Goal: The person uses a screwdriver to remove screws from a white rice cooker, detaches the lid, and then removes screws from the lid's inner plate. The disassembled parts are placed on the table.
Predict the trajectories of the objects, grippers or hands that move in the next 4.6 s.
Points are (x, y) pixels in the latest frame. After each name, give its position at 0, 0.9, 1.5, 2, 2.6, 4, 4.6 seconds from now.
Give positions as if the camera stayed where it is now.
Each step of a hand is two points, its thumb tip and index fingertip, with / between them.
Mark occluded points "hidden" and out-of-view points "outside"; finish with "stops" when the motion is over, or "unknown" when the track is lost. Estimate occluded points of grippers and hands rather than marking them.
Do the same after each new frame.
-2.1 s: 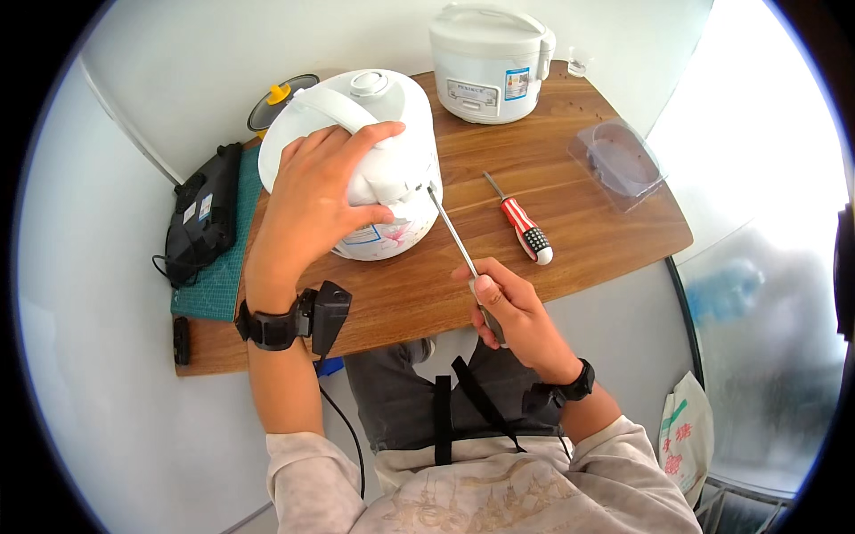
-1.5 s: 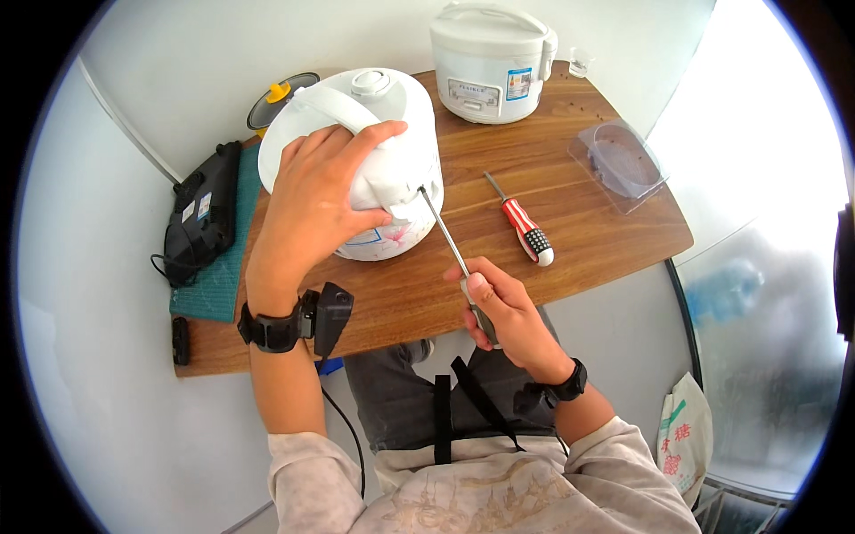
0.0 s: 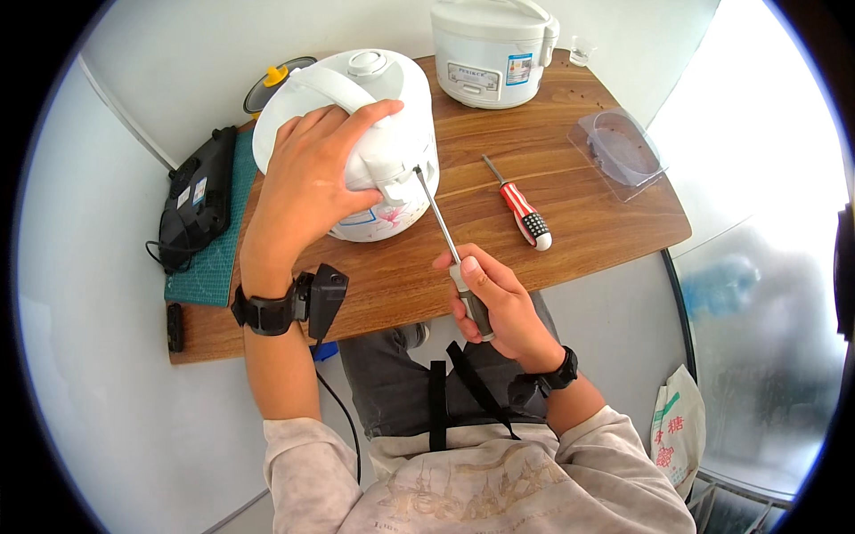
gray-handled screwdriver: (458, 267) (453, 269) (455, 268) (488, 224) (464, 268) (481, 236) (468, 257)
right hand: (467, 252)/(437, 267) (472, 254)/(440, 271) (475, 250)/(440, 269) (489, 245)/(488, 214) (476, 250)/(447, 270) (473, 244)/(467, 232) (480, 239)/(447, 260)

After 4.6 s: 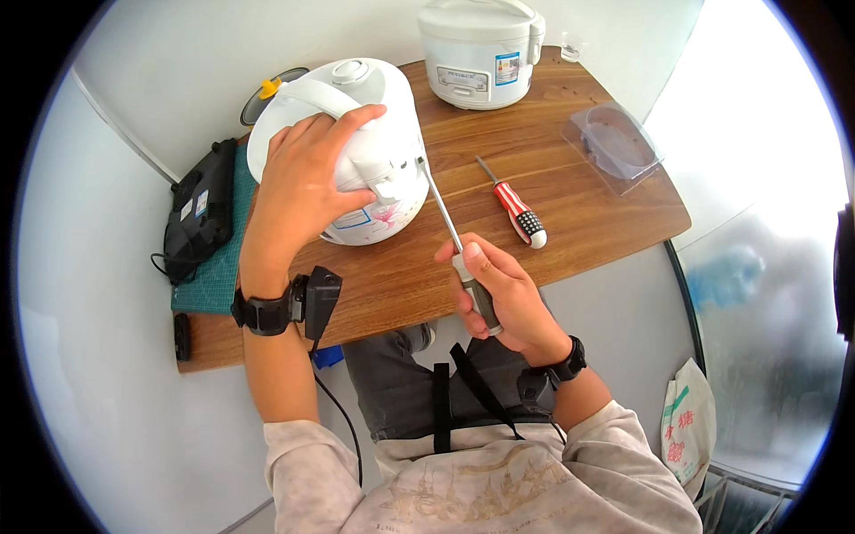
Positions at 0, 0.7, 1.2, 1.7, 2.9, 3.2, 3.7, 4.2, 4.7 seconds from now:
gray-handled screwdriver: (461, 256) (453, 257) (477, 227) (470, 250) (458, 261) (455, 259) (471, 247) (452, 261) (450, 256)
right hand: (472, 238)/(442, 261) (467, 242)/(436, 262) (469, 232)/(474, 210) (476, 234)/(447, 254) (473, 240)/(437, 266) (452, 253)/(436, 259) (461, 251)/(455, 233) (459, 242)/(429, 264) (451, 249)/(424, 259)

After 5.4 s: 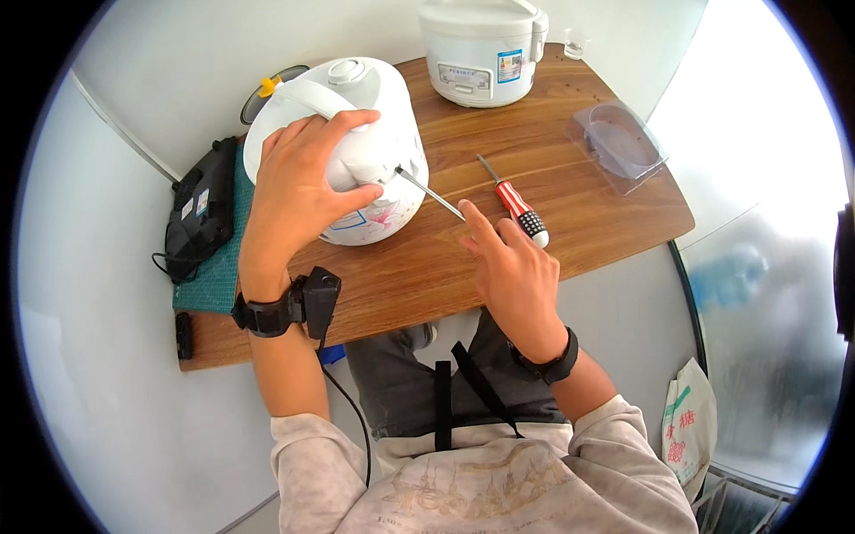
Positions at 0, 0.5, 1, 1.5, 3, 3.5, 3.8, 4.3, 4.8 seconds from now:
gray-handled screwdriver: (474, 226) (465, 247) (454, 261) (448, 262) (456, 259) (445, 263) (443, 263) (478, 224) (459, 256)
right hand: (474, 242)/(470, 206) (457, 247)/(441, 248) (459, 245)/(431, 264) (457, 245)/(428, 267) (465, 244)/(430, 257) (455, 245)/(425, 266) (451, 247)/(423, 267) (476, 239)/(468, 207) (455, 255)/(433, 258)

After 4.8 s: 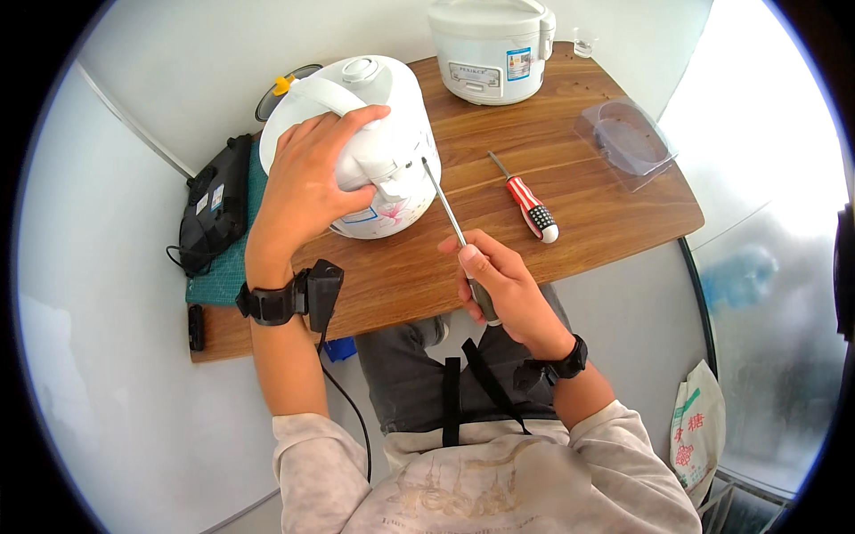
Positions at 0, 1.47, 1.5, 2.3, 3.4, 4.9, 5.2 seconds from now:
gray-handled screwdriver: (466, 250) (493, 222) (493, 225) (450, 256) (480, 218) (464, 246) (457, 249)
left hand: (363, 188)/(384, 117) (363, 191)/(385, 111) (363, 191)/(384, 109) (366, 193)/(376, 99) (368, 191)/(376, 106) (383, 176)/(377, 106) (389, 171)/(377, 106)
right hand: (462, 248)/(441, 252) (486, 229)/(480, 197) (481, 233)/(477, 203) (462, 238)/(431, 260) (474, 231)/(471, 198) (448, 259)/(453, 247) (450, 257)/(441, 250)

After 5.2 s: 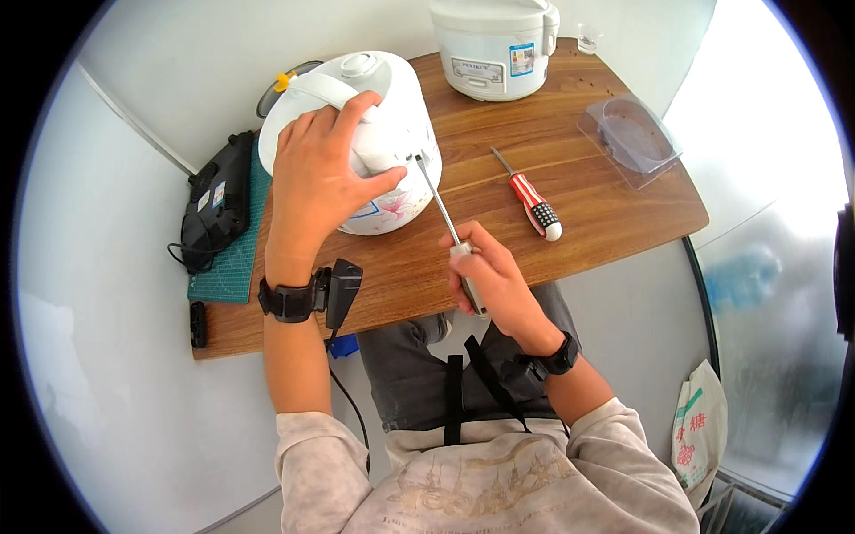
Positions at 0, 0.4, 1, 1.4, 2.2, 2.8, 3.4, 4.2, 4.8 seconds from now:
gray-handled screwdriver: (460, 246) (457, 244) (460, 240) (478, 215) (460, 248) (456, 248) (486, 204) (457, 250) (446, 255)
right hand: (452, 254)/(443, 247) (456, 250)/(436, 243) (453, 253)/(438, 231) (485, 241)/(474, 199) (466, 263)/(444, 246) (462, 260)/(438, 244) (506, 220)/(486, 179) (458, 260)/(437, 238) (449, 259)/(421, 245)

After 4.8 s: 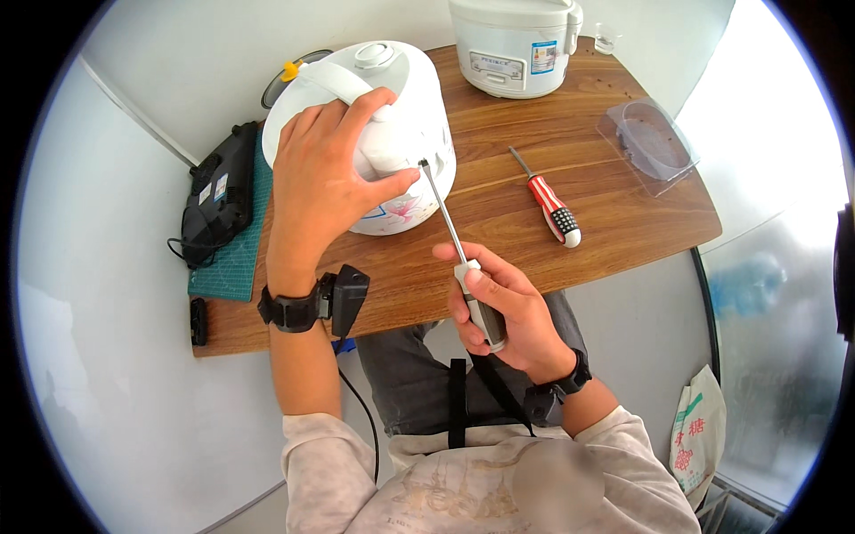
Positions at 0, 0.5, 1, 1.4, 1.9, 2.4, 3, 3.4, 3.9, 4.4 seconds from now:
gray-handled screwdriver: (465, 264) (490, 235) (476, 251) (476, 247) (470, 252) (498, 214) (482, 245) (481, 241) (487, 234) (477, 237)
left hand: (401, 172)/(391, 101) (401, 163)/(392, 94) (400, 162)/(390, 95) (404, 164)/(389, 98) (401, 162)/(389, 96) (397, 163)/(387, 97) (383, 187)/(392, 95) (379, 187)/(394, 96) (386, 186)/(391, 96) (386, 180)/(392, 94)
right hand: (469, 270)/(438, 253) (490, 255)/(482, 207) (473, 260)/(450, 238) (474, 254)/(449, 234) (469, 258)/(443, 238) (514, 240)/(497, 190) (474, 262)/(469, 223) (468, 261)/(467, 237) (468, 250)/(469, 242) (460, 251)/(456, 241)

